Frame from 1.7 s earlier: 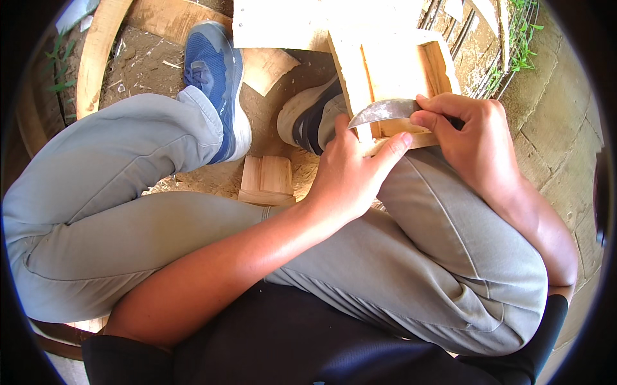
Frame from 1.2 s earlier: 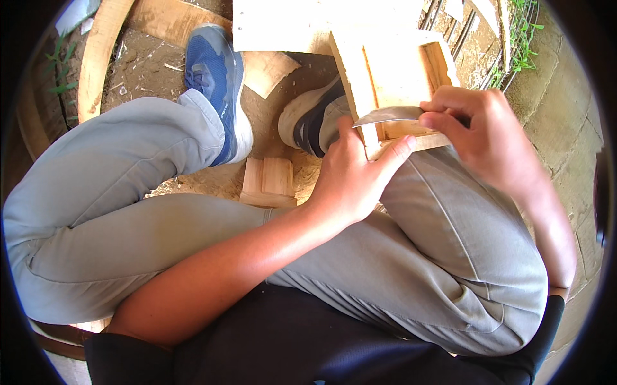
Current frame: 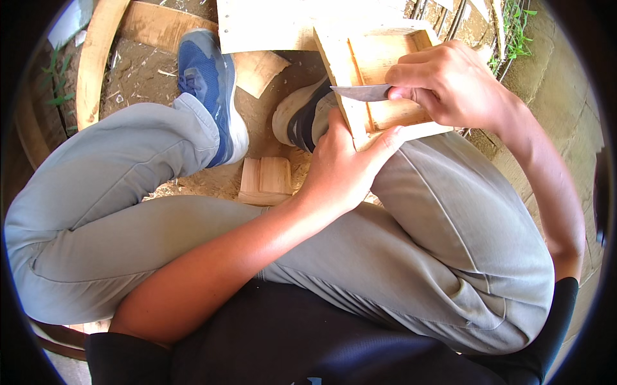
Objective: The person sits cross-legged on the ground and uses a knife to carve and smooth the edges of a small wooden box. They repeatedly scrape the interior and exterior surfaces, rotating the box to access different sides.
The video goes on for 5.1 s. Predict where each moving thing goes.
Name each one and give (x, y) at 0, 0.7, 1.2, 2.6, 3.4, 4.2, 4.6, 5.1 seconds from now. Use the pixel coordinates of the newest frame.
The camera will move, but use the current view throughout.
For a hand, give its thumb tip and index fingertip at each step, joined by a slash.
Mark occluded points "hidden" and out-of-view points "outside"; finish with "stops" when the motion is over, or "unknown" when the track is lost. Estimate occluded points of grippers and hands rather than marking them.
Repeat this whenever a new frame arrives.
small square wooden box: (384, 77) (381, 76) (381, 77) (387, 78) (385, 78) (396, 77) (394, 15) outside
curved-blade knife: (379, 92) (370, 90) (367, 90) (382, 91) (376, 89) (386, 66) (544, 38) hidden
left hand: (396, 128)/(364, 108) (395, 126)/(365, 111) (393, 128)/(364, 111) (394, 129)/(371, 106) (396, 129)/(366, 106) (393, 121)/(365, 101) (377, 73)/(330, 42) unknown
right hand: (406, 87)/(405, 87) (393, 88)/(392, 85) (390, 88)/(390, 85) (396, 88)/(405, 88) (409, 87)/(407, 87) (411, 66)/(414, 61) (558, 68)/(550, 53) unknown

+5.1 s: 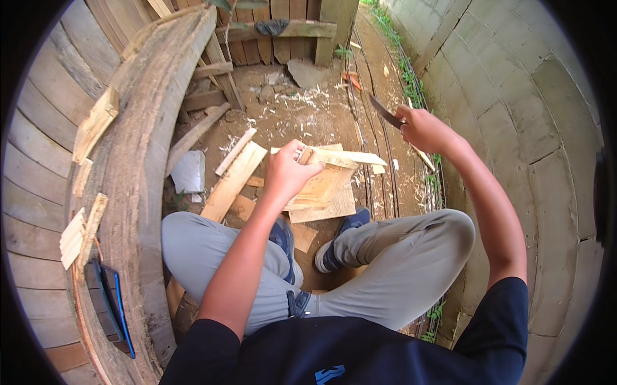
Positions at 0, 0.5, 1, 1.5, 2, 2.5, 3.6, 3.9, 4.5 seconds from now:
small square wooden box: (320, 178) (332, 191) (349, 306) (340, 306) (319, 290) (307, 282) (349, 301) (347, 296) (344, 295)
curved-blade knife: (391, 118) (411, 87) (449, 224) (400, 278) (374, 258) (362, 267) (399, 267) (398, 278) (396, 286)
left hand: (320, 166)/(304, 155) (329, 114)/(333, 135) (374, 247)/(363, 268) (360, 259)/(338, 281) (314, 263)/(325, 254) (301, 255)/(314, 236) (334, 273)/(338, 260) (331, 264)/(333, 260) (314, 281)/(312, 257)
right hand: (411, 128)/(402, 121) (420, 107)/(413, 99) (457, 233)/(460, 229) (414, 279)/(415, 272) (390, 259)/(387, 256) (383, 267)/(379, 266) (418, 268)/(414, 263) (416, 282)/(412, 276) (420, 291)/(410, 283)

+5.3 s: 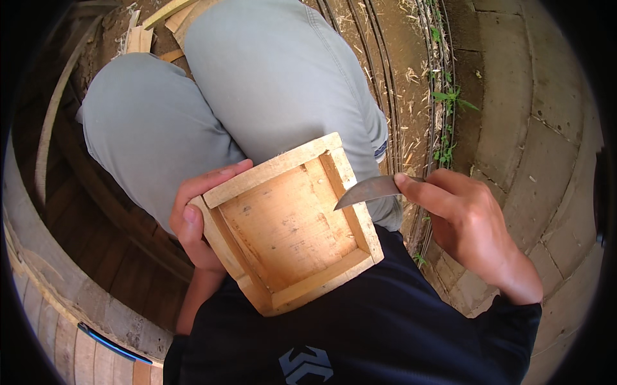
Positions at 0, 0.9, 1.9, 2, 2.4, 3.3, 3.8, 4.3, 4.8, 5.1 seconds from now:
curved-blade knife: (384, 186) (378, 181) (382, 175) (377, 173) (373, 171) (379, 175) (370, 170) (380, 178) (377, 163) (379, 162)
left hand: (183, 207)/(226, 176) (226, 132)/(232, 168) (276, 132)/(279, 166) (273, 130)/(279, 162) (273, 130)/(279, 160) (276, 140)/(285, 153) (273, 134)/(280, 162) (274, 138)/(283, 156) (284, 146)/(289, 163) (278, 141)/(274, 174)
right hand: (437, 205)/(407, 180) (431, 200)/(405, 180) (428, 200)/(399, 171) (423, 199)/(394, 169) (407, 194)/(384, 169) (429, 196)/(398, 170) (410, 194)/(383, 166) (404, 189)/(396, 184) (396, 164)/(407, 156) (399, 159)/(407, 156)

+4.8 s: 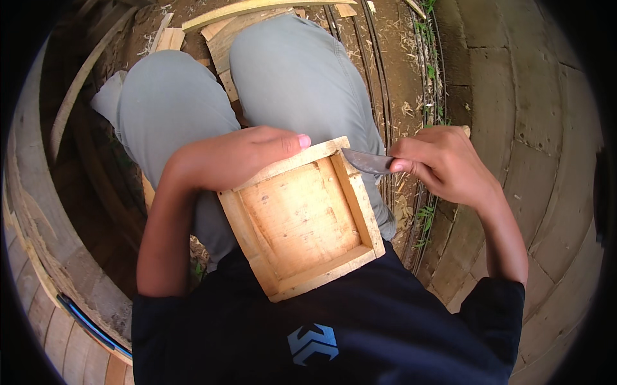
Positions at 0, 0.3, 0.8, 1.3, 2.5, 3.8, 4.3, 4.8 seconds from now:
small square wooden box: (302, 218) (302, 216) (303, 217) (300, 219) (302, 218) (310, 213) (257, 88) (262, 51)
curved-blade knife: (380, 165) (380, 166) (379, 168) (374, 171) (373, 171) (402, 126) (449, 11) outside
left hand: (310, 140)/(305, 164) (304, 137)/(293, 169) (313, 139)/(306, 171) (304, 141)/(295, 169) (300, 147)/(296, 166) (307, 142)/(304, 163) (205, 84)/(215, 46) (259, 60)/(238, 61)
right hand: (395, 164)/(404, 160) (397, 163)/(404, 161) (400, 157)/(406, 156) (390, 165)/(394, 168) (389, 168)/(393, 170) (410, 136)/(409, 147) (456, 37)/(449, 26) (292, 8)/outside

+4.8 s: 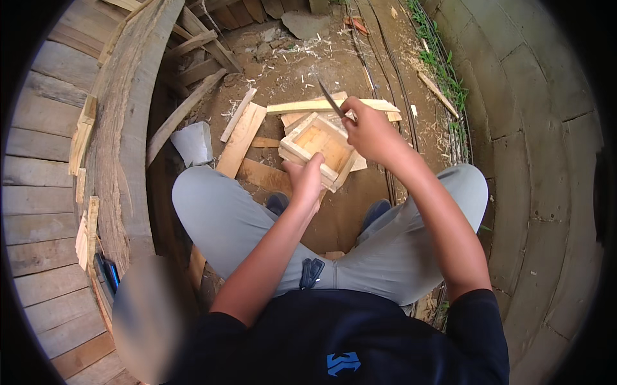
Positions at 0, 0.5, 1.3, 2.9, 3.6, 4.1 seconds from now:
small square wooden box: (320, 149) (331, 153) (331, 156) (347, 141) (339, 154) (334, 153)
curved-blade knife: (336, 108) (320, 147) (315, 163) (346, 159) (325, 169) (321, 167)
left hand: (318, 157)/(302, 153) (324, 166)/(310, 167) (305, 166)/(300, 161) (326, 157)/(317, 148) (315, 162)/(309, 168) (310, 162)/(303, 164)
right hand: (345, 120)/(346, 111) (329, 163)/(333, 152) (325, 177)/(325, 170) (344, 154)/(347, 156) (331, 174)/(341, 195) (327, 171)/(338, 182)

